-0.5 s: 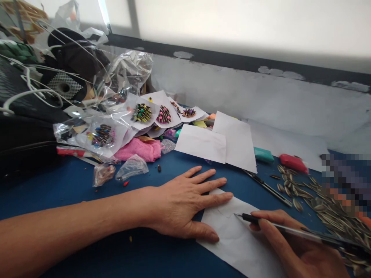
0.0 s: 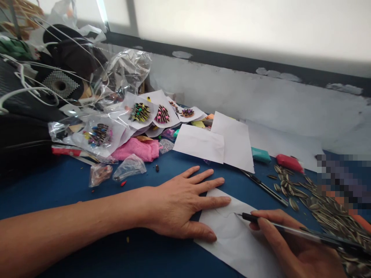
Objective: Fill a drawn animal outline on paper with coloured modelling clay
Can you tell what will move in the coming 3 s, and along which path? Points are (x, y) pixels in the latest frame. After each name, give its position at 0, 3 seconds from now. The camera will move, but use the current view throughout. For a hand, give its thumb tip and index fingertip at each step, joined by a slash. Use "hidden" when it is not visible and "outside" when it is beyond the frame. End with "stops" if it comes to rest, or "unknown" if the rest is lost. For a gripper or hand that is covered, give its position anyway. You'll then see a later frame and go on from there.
black and clear pen: (301, 234) (269, 250)
right hand: (259, 221)/(253, 224) (238, 233)/(231, 223)

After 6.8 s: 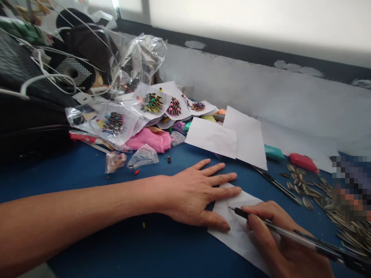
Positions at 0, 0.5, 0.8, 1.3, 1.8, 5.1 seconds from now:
black and clear pen: (299, 238) (309, 247) (318, 251) (332, 249) (325, 238) hidden
right hand: (250, 217)/(244, 216) (257, 223)/(250, 226) (264, 225)/(256, 232) (274, 228)/(268, 237) (285, 231)/(284, 251) unknown

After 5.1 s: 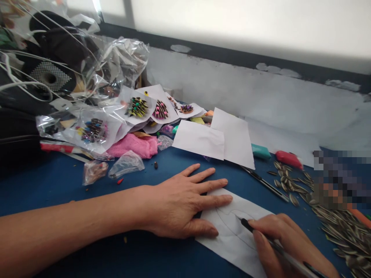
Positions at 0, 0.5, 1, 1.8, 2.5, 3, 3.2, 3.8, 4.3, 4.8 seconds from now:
black and clear pen: hidden hidden hidden (300, 252) (303, 243) (364, 234) (347, 226) (346, 243) (342, 246) (336, 245)
white paper with drawn outline: (239, 232) (239, 232) (242, 232) (238, 233) (229, 220) (230, 220) (230, 216) stops

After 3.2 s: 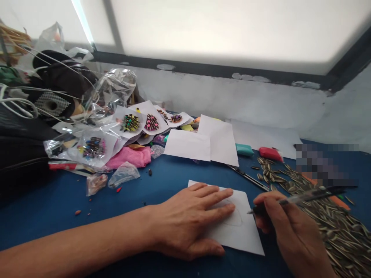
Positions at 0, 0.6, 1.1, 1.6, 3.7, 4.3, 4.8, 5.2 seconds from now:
black and clear pen: (297, 200) (297, 214) (297, 217) (293, 217) hidden (251, 225) stops
left hand: (226, 258)/(237, 210) (227, 243)/(239, 214) (229, 242)/(237, 203) (227, 248)/(234, 203) unknown
right hand: (265, 197)/(255, 208) (252, 208)/(257, 226) (251, 214)/(255, 230) (245, 214)/(251, 230) unknown

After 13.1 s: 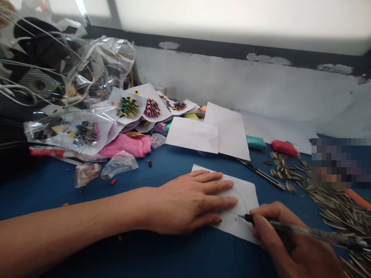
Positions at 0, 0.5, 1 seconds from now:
black and clear pen: (301, 231) (302, 233) (339, 206)
right hand: (256, 215)/(251, 222) (256, 218)/(252, 229) (296, 193)/(282, 210)

